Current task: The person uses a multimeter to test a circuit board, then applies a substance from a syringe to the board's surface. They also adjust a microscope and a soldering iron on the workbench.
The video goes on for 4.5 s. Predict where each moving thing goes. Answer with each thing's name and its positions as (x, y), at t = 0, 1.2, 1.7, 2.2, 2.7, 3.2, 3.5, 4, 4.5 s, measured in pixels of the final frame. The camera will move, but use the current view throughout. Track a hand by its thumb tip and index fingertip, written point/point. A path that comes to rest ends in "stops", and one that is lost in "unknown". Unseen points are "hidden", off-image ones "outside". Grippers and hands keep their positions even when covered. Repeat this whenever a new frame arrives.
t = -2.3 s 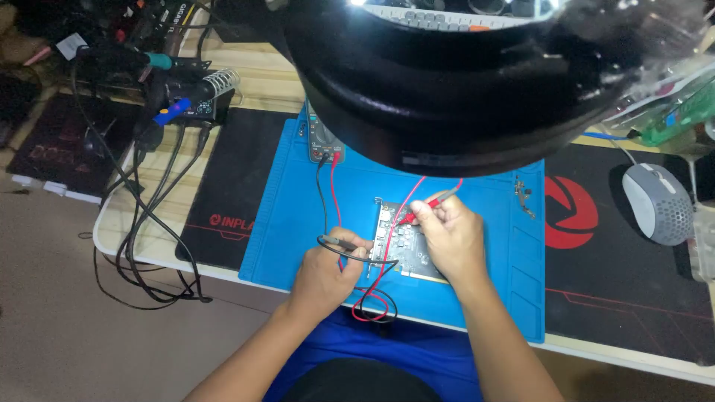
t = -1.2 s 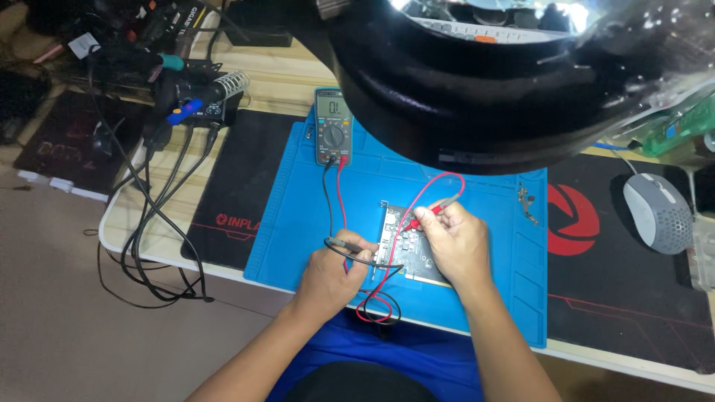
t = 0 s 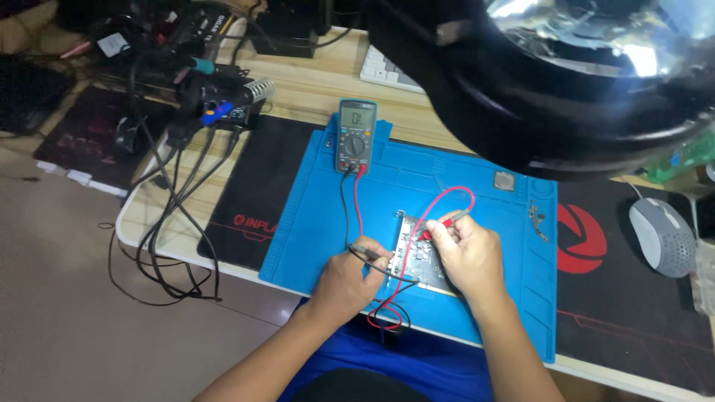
red multimeter probe: (440, 227) (443, 225) (443, 225) (471, 316) (434, 305) (409, 296) (410, 295) (425, 281) (392, 319)
black multimeter probe: (370, 255) (373, 252) (371, 254) (367, 260) (368, 258) (368, 261) (368, 261) (368, 262) (352, 334)
left hand: (384, 261)/(384, 257) (385, 261)/(383, 257) (387, 261)/(385, 256) (379, 266)/(385, 254) (378, 265)/(386, 254) (378, 266)/(385, 254) (379, 265)/(384, 255) (380, 264)/(385, 255) (370, 322)/(385, 309)
right hand: (433, 225)/(437, 233) (433, 224)/(438, 231) (435, 224)/(439, 231) (468, 311)/(467, 307) (432, 306)/(425, 294) (406, 304)/(402, 303) (408, 303)/(404, 300) (420, 288)/(420, 276) (385, 335)/(392, 333)

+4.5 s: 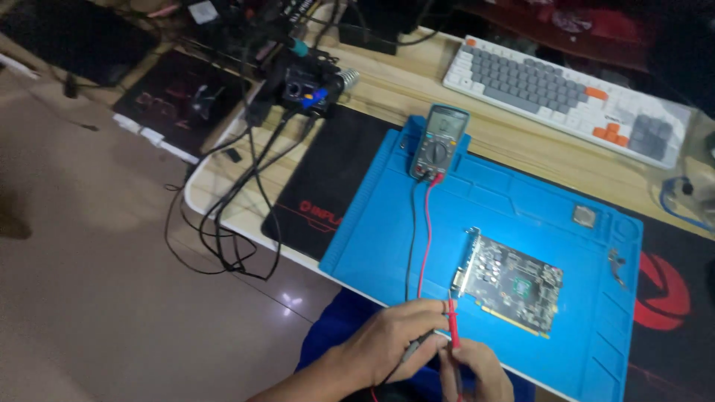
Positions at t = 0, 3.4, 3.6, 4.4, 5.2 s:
red multimeter probe: (455, 337) (384, 241) (384, 241) hidden hidden
black multimeter probe: (416, 345) (354, 244) stops
black soldering station: (307, 87) (307, 87) (307, 87) (315, 87) (321, 105)
left hand: (439, 337)/(457, 328) (249, 105)/(251, 102) (261, 86)/(263, 86) (283, 86)/(279, 86) (285, 100)/(283, 99)

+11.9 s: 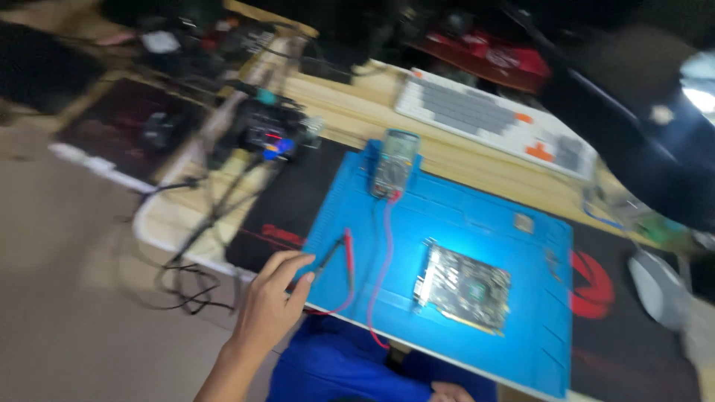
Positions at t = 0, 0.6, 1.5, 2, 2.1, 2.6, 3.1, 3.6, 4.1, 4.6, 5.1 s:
graphics card: (465, 288) (465, 288) (465, 288) (466, 290) (469, 296) (484, 306) (470, 310) (454, 328) (449, 315) (441, 304) (438, 298)
left hand: (308, 274)/(313, 256) (379, 333)/(375, 291) (393, 297)/(393, 285) (429, 291)/(422, 273) (427, 293)/(424, 276) (426, 310)/(437, 276) (409, 271)/(432, 259) (397, 324)/(416, 297) (423, 263)/(447, 261) (408, 274)/(409, 249) (432, 274)/(439, 256)

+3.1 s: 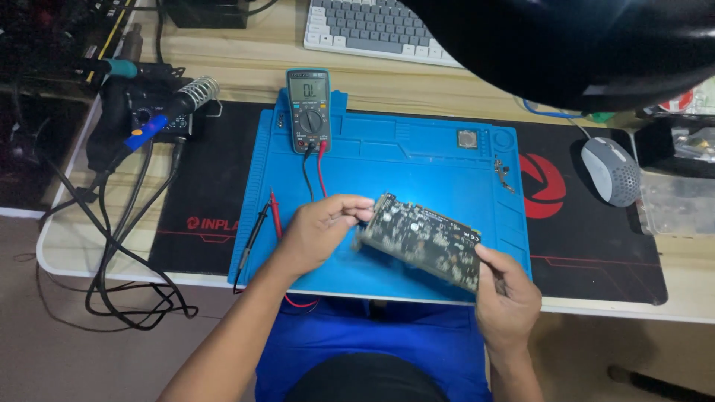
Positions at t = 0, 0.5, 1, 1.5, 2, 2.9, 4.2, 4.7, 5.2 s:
graphics card: (421, 242) (408, 265) (402, 253) (396, 244) (390, 239) (388, 233) hidden hidden (390, 226)
left hand: (350, 221)/(372, 202) (350, 277)/(364, 245) (364, 209)/(387, 199) (352, 224)/(350, 197) (376, 217)/(382, 196) (380, 296)/(357, 203) unknown
right hand: (484, 264)/(481, 249) (468, 283)/(456, 274) (433, 276)/(443, 245) (417, 279)/(431, 245) (400, 287)/(406, 264) (549, 235)/(539, 227) (699, 79)/(678, 79) (660, 104)/(650, 87) (700, 90)/(695, 75)

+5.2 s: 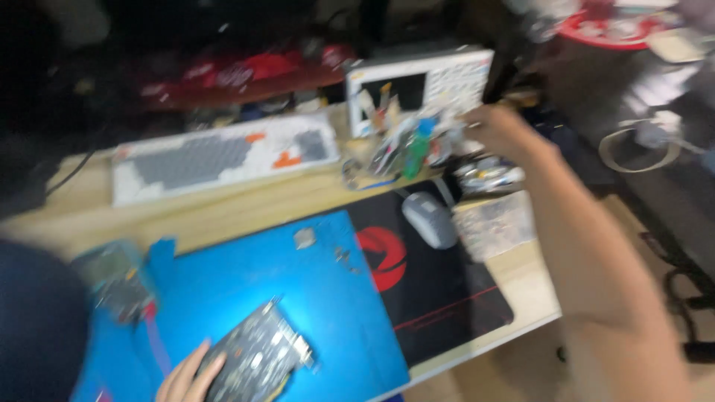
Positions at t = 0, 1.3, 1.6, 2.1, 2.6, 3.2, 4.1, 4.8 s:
graphics card: (252, 357) (207, 392) (236, 375) (229, 376) (217, 382) (229, 375) (249, 373) (264, 361)
left hand: (240, 396)/(229, 350) outside outside outside/(143, 374) outside/(176, 367) outside/(186, 364) outside/(179, 375) outside
right hand: (467, 133)/(460, 121) outside outside/(231, 333) outside/(234, 345) (293, 384)/(294, 325) (294, 377)/(290, 340) (270, 399)/(265, 380) (298, 379)/(295, 389)

